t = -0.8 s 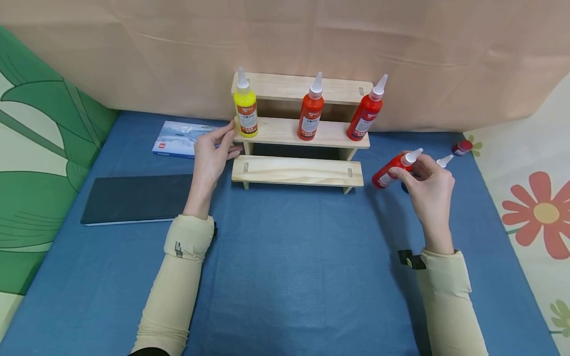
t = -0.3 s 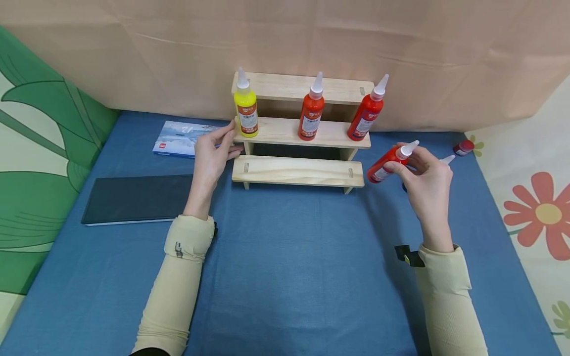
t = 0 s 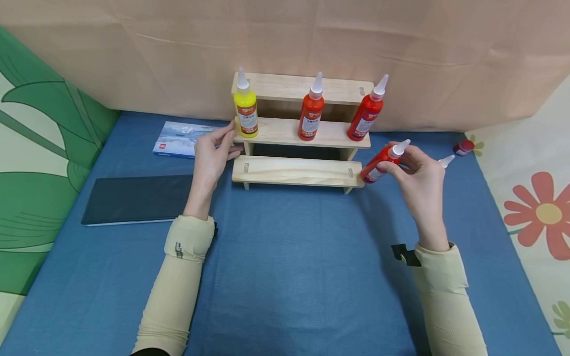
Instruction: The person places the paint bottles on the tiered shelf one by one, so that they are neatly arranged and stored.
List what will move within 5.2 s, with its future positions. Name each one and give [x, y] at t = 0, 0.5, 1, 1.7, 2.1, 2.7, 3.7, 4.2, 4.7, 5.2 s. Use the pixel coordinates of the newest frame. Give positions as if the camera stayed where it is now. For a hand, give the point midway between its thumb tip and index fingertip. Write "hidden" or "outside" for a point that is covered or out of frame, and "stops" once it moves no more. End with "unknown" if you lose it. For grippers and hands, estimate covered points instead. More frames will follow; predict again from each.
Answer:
red paint bottle with white nozzle: [382, 163] [368, 162] [359, 162] stops
dark blue paint bottle with white nozzle: [444, 162] [444, 162] [444, 162] [444, 162] [444, 162] [444, 162] [444, 162] [431, 176] stops
right hand: [380, 150] [366, 151] [358, 151] [366, 148] [398, 136] [449, 130] [441, 158] [429, 163] stops

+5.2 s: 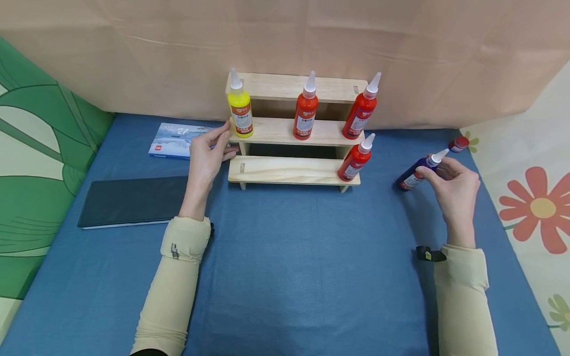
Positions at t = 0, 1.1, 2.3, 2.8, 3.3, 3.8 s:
dark blue paint bottle with white nozzle: [417, 173] [399, 168] [354, 172] [332, 170] [313, 163] [301, 160]
right hand: [422, 160] [407, 150] [366, 153] [339, 153] [314, 146] [299, 145]

